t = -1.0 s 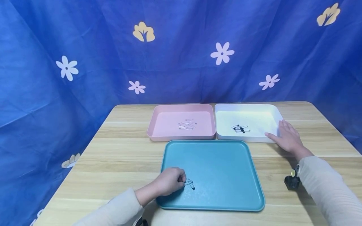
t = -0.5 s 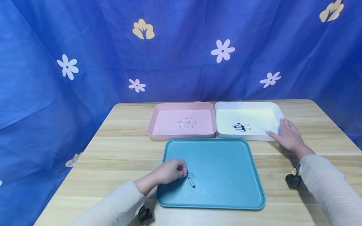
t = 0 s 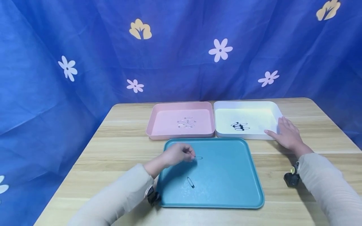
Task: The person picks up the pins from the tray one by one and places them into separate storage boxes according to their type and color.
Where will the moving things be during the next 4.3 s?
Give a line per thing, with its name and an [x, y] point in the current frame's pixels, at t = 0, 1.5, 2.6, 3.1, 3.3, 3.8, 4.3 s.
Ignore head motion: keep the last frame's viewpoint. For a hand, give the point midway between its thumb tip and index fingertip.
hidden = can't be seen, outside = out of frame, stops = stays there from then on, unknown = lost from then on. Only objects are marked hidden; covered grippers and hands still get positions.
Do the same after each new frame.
black safety pin: [199, 158] [234, 123] [238, 123] hidden hidden hidden hidden
left hand: [184, 158] [222, 122] [228, 120] [226, 119] [226, 118] [214, 124] [200, 138]

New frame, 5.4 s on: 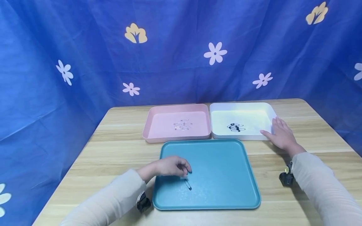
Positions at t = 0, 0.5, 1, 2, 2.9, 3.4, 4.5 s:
black safety pin: [188, 185] [188, 184] [188, 184] [219, 139] [232, 120] [231, 122] [230, 122]
left hand: [178, 177] [176, 184] [176, 181] [206, 139] [220, 120] [218, 121] unknown

